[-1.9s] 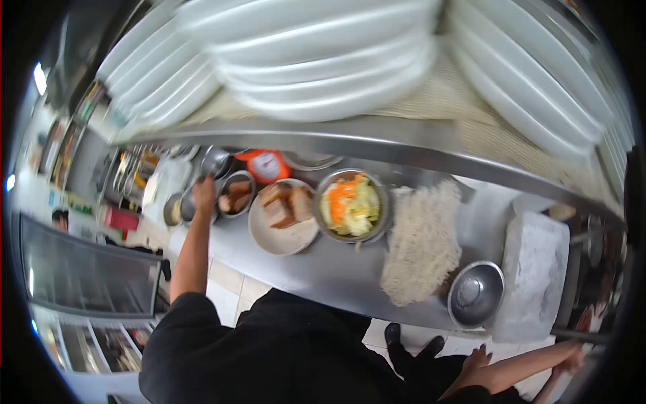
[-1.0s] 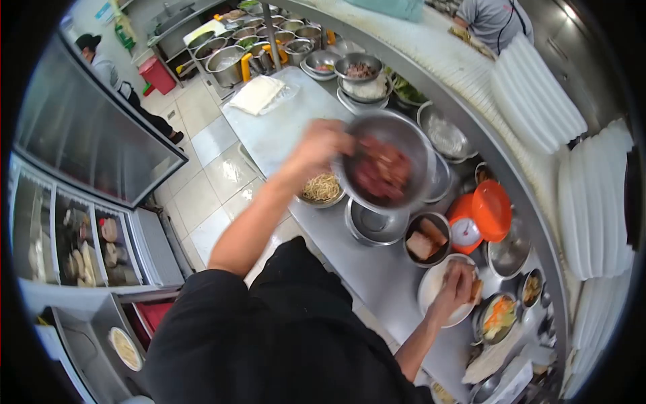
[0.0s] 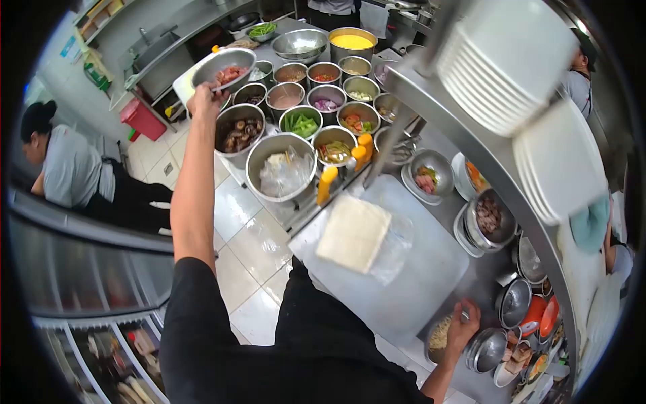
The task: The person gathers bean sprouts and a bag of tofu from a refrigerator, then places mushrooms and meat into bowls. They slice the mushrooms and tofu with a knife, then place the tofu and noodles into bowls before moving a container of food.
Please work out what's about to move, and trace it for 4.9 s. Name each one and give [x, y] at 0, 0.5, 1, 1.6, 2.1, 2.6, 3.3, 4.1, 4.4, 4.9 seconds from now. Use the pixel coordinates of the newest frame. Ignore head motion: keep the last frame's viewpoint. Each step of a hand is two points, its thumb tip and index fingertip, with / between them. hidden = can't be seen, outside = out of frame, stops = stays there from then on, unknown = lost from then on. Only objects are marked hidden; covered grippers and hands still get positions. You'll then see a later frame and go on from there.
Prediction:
steel bowl of raw red meat: [224, 71] [243, 54] [254, 49] [259, 48] stops
dark shiitake mushrooms: hidden hidden hidden hidden hidden hidden [232, 134] [366, 194] [413, 283] [411, 302]
left hand: [214, 82]/[213, 83] [241, 61]/[244, 57] [235, 45]/[239, 46] [243, 140]/[248, 144] [242, 192]/[244, 197] [206, 197]/[209, 202] [195, 176]/[199, 181] [268, 210]/[268, 213] [326, 194]/[320, 178] [313, 158]/[300, 150]
right hand: [458, 305]/[464, 301] [414, 289]/[423, 283] [436, 327]/[450, 325] [439, 274]/[455, 265] [265, 141]/[262, 128] [230, 134]/[222, 126] [233, 134]/[232, 132] [354, 202]/[350, 183] [406, 282]/[416, 272] [384, 285]/[401, 270]

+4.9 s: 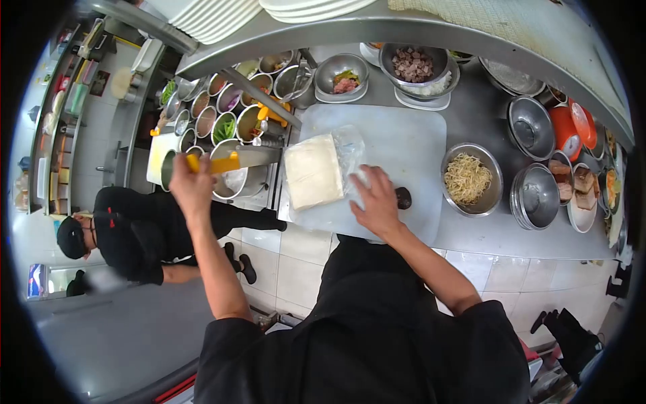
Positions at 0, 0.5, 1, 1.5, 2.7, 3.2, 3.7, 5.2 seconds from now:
dark shiitake mushrooms: [402, 198] [402, 198] [379, 190] [365, 209] [372, 209] [371, 209] [371, 209] [378, 206]
large knife with yellow handle: [236, 160] [245, 166] [321, 194] [362, 195] [381, 177] [382, 178] [385, 173] [399, 182]
white tofu-like slab: [314, 172] [300, 166] stops
left hand: [206, 154]/[197, 157] [174, 199]/[172, 204] [287, 251]/[285, 238] [336, 237]/[329, 237] [359, 220]/[348, 230] [362, 220]/[351, 230] [365, 219]/[355, 231] [379, 225]/[368, 235]
right hand: [356, 197]/[356, 173] [309, 207]/[310, 192] [379, 195]/[384, 179] [371, 214]/[371, 204] [376, 215]/[376, 208] [376, 217]/[378, 211] [378, 217]/[379, 213] [394, 219]/[395, 211]

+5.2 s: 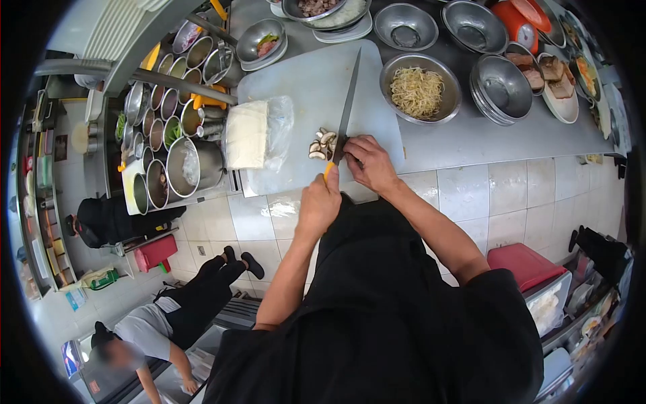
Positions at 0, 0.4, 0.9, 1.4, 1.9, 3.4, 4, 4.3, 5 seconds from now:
dark shiitake mushrooms: [327, 145] [328, 145] [330, 145] [329, 145] [328, 145] [324, 143] [360, 110] [425, 88] [432, 94]
large knife with yellow handle: [345, 117] [346, 119] [352, 117] [353, 116] [355, 114] [291, 173] [332, 161] [357, 133] [225, 218]
clear plastic bag: [260, 134] [260, 134] [260, 134] [260, 134] [260, 134] [260, 134] [260, 134] [260, 134] [247, 135]
left hand: [334, 164]/[330, 180] [335, 165]/[330, 185] [343, 163]/[337, 179] [345, 162]/[339, 179] [346, 160]/[342, 176] [275, 207]/[290, 229] [314, 182]/[326, 210] [337, 159]/[341, 189] [229, 230]/[236, 243]
right hand: [351, 154]/[348, 145] [360, 155]/[356, 145] [359, 155]/[355, 147] [360, 154]/[357, 148] [362, 156]/[360, 151] [309, 148]/[324, 120] [347, 98]/[347, 86] [419, 73]/[419, 65] [249, 129]/[260, 120]

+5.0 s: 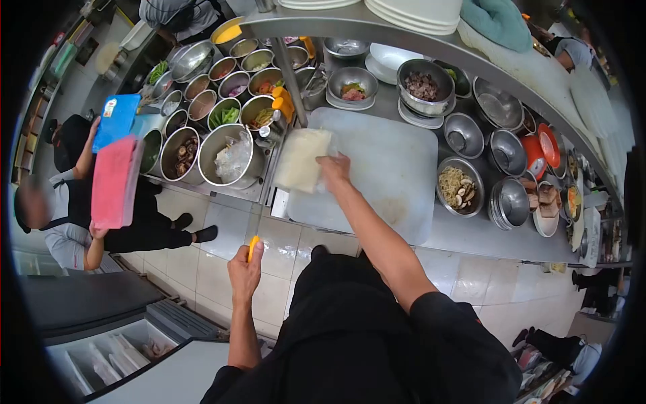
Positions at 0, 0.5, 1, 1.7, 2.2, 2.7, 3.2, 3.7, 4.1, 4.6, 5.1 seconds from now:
large knife with yellow handle: [256, 227] [346, 172] [357, 181] [377, 196] [377, 196] [377, 196] [377, 196] [377, 196] [369, 164] [349, 198] [350, 200]
white tofu-like slab: [302, 160] [430, 199] [389, 182] [411, 153] [407, 160] [367, 166] [382, 168] [399, 207] [391, 203] [373, 200] [370, 202]
clear plastic bag: [310, 161] [443, 197] [405, 187] [424, 154] [416, 150] [368, 131] [228, 153] stops
left hand: [260, 240]/[256, 256] [342, 195]/[326, 185] [355, 153]/[366, 158] [419, 117]/[409, 118] [417, 95]/[398, 94] [335, 60]/[342, 82] [232, 133]/[225, 127] [223, 135]/[215, 124] [336, 207]/[329, 195] [316, 229]/[310, 252] [327, 232]/[319, 255]
right hand: [318, 156]/[327, 154] [439, 197]/[441, 179] [426, 200]/[426, 182] [395, 197]/[390, 183] [399, 196]/[384, 164] [379, 178]/[370, 165] [387, 180]/[390, 166] [403, 205]/[405, 200] [400, 197]/[410, 182] [382, 184]/[381, 166] [349, 130]/[360, 113]

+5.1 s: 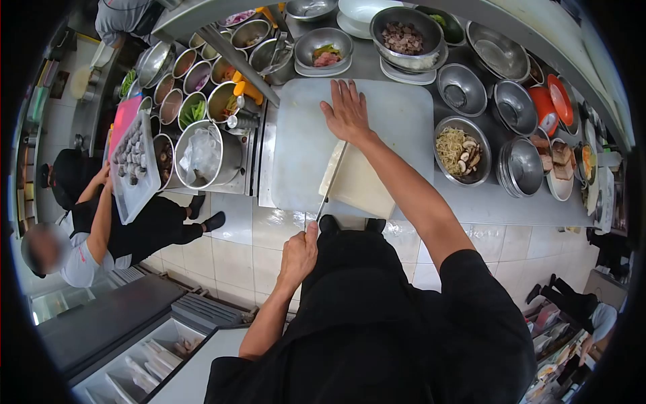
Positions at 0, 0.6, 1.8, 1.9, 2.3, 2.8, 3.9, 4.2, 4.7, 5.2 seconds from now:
large knife with yellow handle: [329, 187] [329, 178] [356, 180] [359, 184] [360, 184] [373, 188] [380, 195] [310, 202] [240, 212] [245, 141]
left hand: [313, 221]/[310, 244] [313, 212]/[306, 240] [331, 225]/[328, 250] [336, 225]/[332, 251] [343, 224]/[336, 250] [355, 227]/[349, 252] [367, 228]/[358, 254] [298, 253]/[306, 284] [224, 236]/[225, 266] [343, 162]/[326, 150]
right hand: [323, 100]/[335, 79] [326, 100]/[338, 78] [344, 97]/[353, 75] [347, 101]/[356, 79] [349, 111]/[357, 90] [363, 107]/[370, 85] [374, 109]/[380, 92] [402, 152]/[412, 132] [381, 180]/[417, 165] [369, 178]/[389, 170]

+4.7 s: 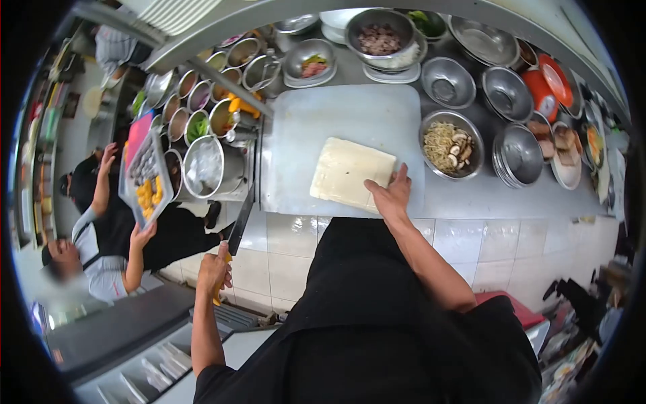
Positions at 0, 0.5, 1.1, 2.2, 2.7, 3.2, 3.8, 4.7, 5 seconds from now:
steel bowl of bean sprouts: [451, 145] [451, 145] [451, 145] [451, 145] [451, 145] [451, 145] [451, 145] [373, 114] [368, 111]
large knife with yellow handle: [242, 217] [243, 153] stops
white tofu-like slab: [352, 175] [346, 171] [338, 166] [515, 97] [512, 90] [514, 94] [444, 88] [291, 112] [292, 112]
steel mixing bowl: [506, 94] [506, 94] [506, 94] [506, 94] [507, 94] [511, 97] [442, 97] [294, 115] [294, 112]
left hand: [225, 238]/[227, 266] [332, 166]/[317, 156] [331, 172]/[318, 165] [513, 100]/[508, 87] [499, 77]/[494, 74] [489, 79]/[481, 74] [410, 93]/[412, 97] [288, 136]/[291, 129] [281, 147]/[286, 146]
right hand: [369, 180]/[406, 163] [359, 180]/[378, 171] [343, 171]/[358, 169] [521, 96]/[518, 95] [526, 95]/[535, 92] [536, 102]/[533, 104] [493, 152]/[490, 165] [393, 126]/[394, 137] [390, 125]/[390, 137]

